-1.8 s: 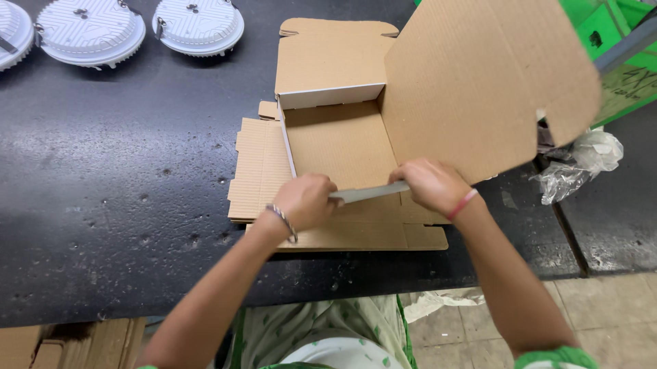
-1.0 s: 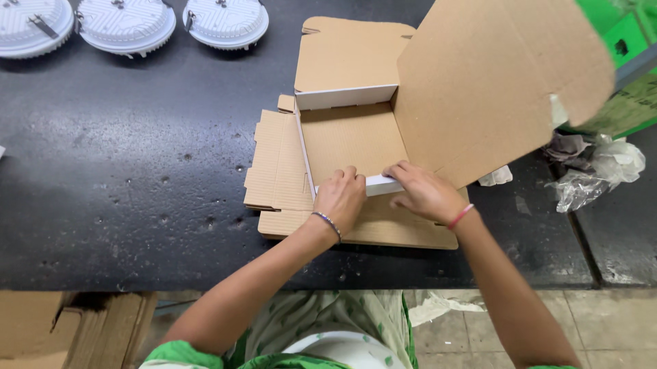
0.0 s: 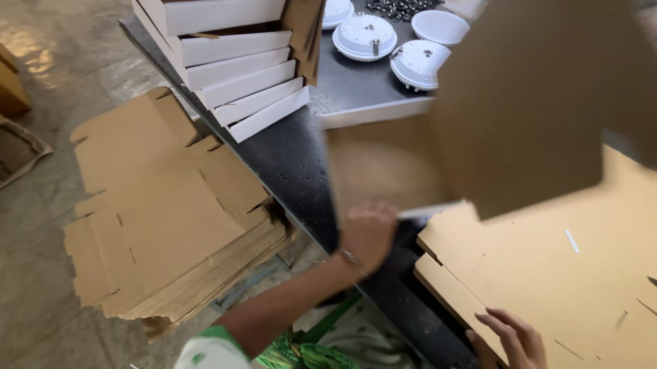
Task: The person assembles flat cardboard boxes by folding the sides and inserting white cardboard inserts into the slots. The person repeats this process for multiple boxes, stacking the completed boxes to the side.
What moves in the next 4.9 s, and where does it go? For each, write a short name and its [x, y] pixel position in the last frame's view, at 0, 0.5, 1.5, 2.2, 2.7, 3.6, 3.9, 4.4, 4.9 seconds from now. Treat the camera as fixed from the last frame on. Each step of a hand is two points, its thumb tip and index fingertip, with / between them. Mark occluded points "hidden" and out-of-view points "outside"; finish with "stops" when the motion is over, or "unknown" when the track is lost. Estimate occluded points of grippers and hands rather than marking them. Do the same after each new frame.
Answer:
brown and white cardboard box: [431, 154] [308, 116] [359, 126] stops
brown and white cardboard box: [570, 241] [570, 241] [544, 261] [560, 255] [550, 267] [542, 257] [530, 259] stops
left hand: [388, 221]/[387, 219] [299, 172]/[298, 165] [418, 230]/[410, 204] [429, 251]/[417, 206] [425, 262]/[432, 252] [492, 242]/[479, 221] [491, 202]/[484, 206] [506, 245]/[525, 233] [520, 178]/[509, 198]
right hand: [473, 330]/[483, 317] [463, 340]/[464, 331] outside outside outside [605, 344]/[584, 326] [622, 308]/[614, 318] [560, 290]/[574, 278] outside/[606, 274]

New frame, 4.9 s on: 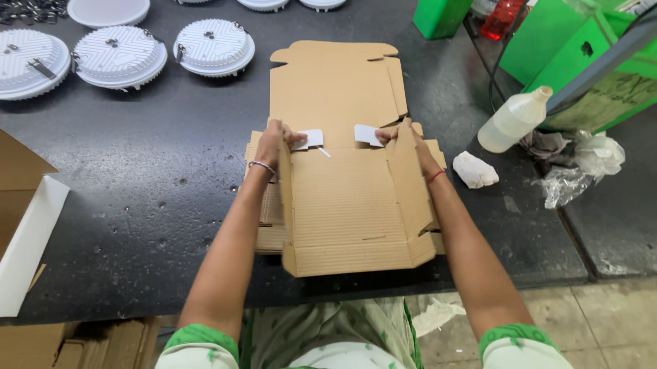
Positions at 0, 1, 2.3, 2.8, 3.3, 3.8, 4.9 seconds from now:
brown and white cardboard box: [339, 159] [338, 159] [335, 151] [331, 156] [330, 143] [341, 146] [312, 134]
left hand: [284, 107]/[290, 127] [313, 259]/[313, 222] [273, 142]/[269, 133] [298, 166]/[276, 151] [297, 183]/[274, 180] [351, 204]/[347, 192] [328, 214]/[337, 216]
right hand: [403, 111]/[376, 131] [365, 278]/[354, 251] [372, 242]/[358, 233] [373, 246]/[358, 237] [356, 228]/[348, 206] [370, 215]/[374, 199] [403, 173]/[390, 172]

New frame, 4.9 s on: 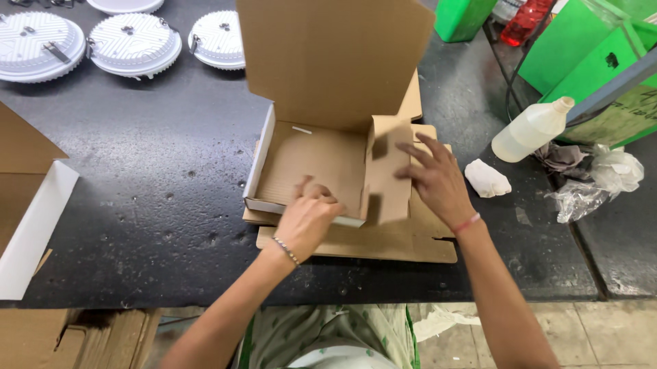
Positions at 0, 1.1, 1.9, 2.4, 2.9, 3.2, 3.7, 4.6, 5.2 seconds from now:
brown and white cardboard box: [323, 133] [353, 152] [357, 152] [350, 154] [346, 161] [304, 167] outside outside [43, 140]
brown and white cardboard box: [380, 234] [380, 234] [380, 234] [380, 234] [380, 234] [380, 234] [380, 234] [380, 234] [377, 147]
left hand: [335, 215]/[343, 217] [327, 256]/[316, 229] [305, 214]/[311, 174] [332, 224]/[322, 223] [350, 218]/[337, 217] [315, 214]/[315, 210] [21, 263]/[12, 251] [92, 247]/[77, 236] [288, 226]/[257, 196]
right hand: [414, 178]/[400, 176] [407, 228]/[380, 202] [376, 185]/[354, 166] [354, 224]/[354, 205] [359, 213]/[362, 200] [339, 215]/[337, 189] [324, 262]/[318, 250] [438, 293]/[441, 290] [488, 233]/[495, 213]

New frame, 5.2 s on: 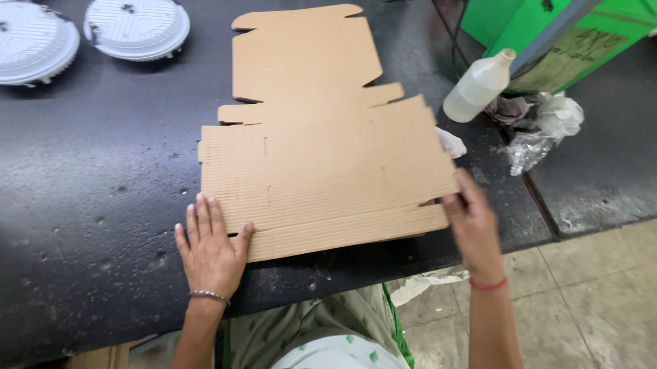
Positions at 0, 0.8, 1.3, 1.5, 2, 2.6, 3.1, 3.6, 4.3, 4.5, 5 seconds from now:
brown and white cardboard box: [316, 133] [306, 144] [297, 134] [308, 138] [304, 137] [303, 138] [304, 142] [300, 134] [299, 130] [299, 124] [306, 122]
left hand: [249, 225]/[209, 198] [261, 232]/[251, 206] [332, 228]/[307, 194] [275, 155]/[255, 147] [266, 145]/[257, 118] [293, 123]/[285, 132] [228, 90]/[252, 110] [304, 299]/[284, 260] [190, 221]/[186, 191] [183, 116]/[206, 112] [235, 75]/[259, 87]
right hand: [449, 197]/[454, 176] [431, 190]/[437, 170] [345, 215]/[339, 199] [385, 150]/[370, 149] [356, 136]/[369, 111] [327, 122]/[325, 121] [370, 88]/[349, 107] [383, 273]/[386, 248] [347, 221]/[335, 215] [346, 213]/[336, 208] [343, 218]/[332, 210]

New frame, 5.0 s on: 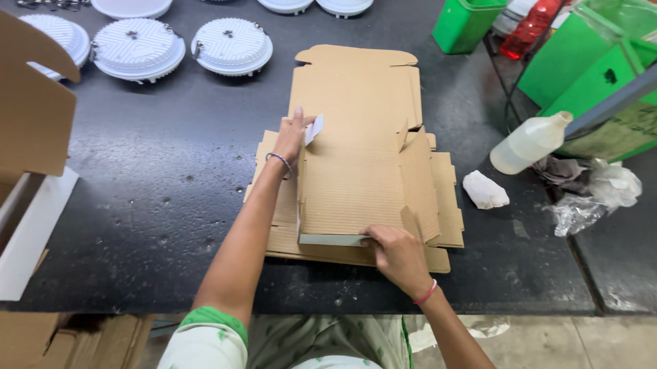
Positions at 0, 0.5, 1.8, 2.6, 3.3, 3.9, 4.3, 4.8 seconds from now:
brown and white cardboard box: [357, 149] [351, 154] [352, 154] [347, 156] [346, 149] [375, 159] [387, 154] [388, 155]
left hand: [302, 98]/[318, 112] [285, 115]/[298, 125] [307, 169]/[287, 151] [359, 217]/[348, 206] [255, 131]/[277, 102] [298, 198]/[310, 195] [346, 243]/[339, 203] [347, 223]/[335, 221]
right hand: [375, 244]/[365, 234] [376, 246]/[365, 236] [348, 249]/[358, 222] [373, 227]/[379, 213] [462, 210]/[463, 196] [409, 237]/[408, 222] [416, 229]/[404, 196] [414, 216]/[395, 202]

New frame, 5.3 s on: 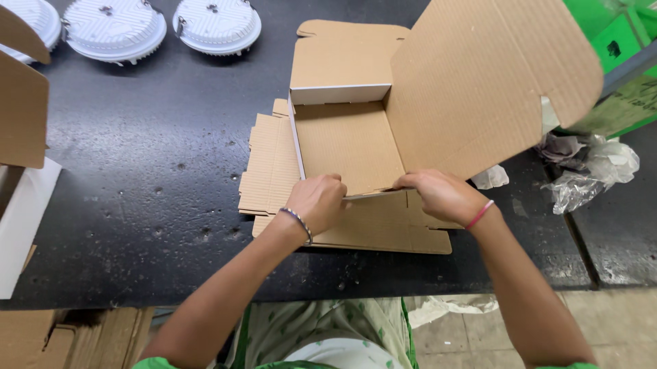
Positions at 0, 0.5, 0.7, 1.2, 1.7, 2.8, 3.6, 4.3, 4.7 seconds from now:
brown and white cardboard box: [388, 135] [386, 126] [387, 131] [388, 135] [311, 130] [13, 119] stops
brown and white cardboard box: [344, 67] [344, 67] [344, 67] [344, 67] [344, 67] [344, 67] [362, 131] [360, 137] [352, 136]
left hand: [346, 203]/[334, 201] [337, 176]/[337, 149] [350, 188]/[347, 184] [358, 190]/[347, 191] [293, 228]/[291, 220] [231, 200]/[206, 178] [275, 207]/[229, 179] [341, 220]/[320, 180] [341, 196]/[325, 172]
right hand: [423, 192]/[396, 182] [401, 156]/[374, 142] [396, 188]/[376, 169] [372, 190]/[376, 180] [350, 233]/[352, 215] [445, 211]/[472, 196] [461, 199]/[464, 179] [419, 211]/[428, 184] [394, 186]/[382, 180]

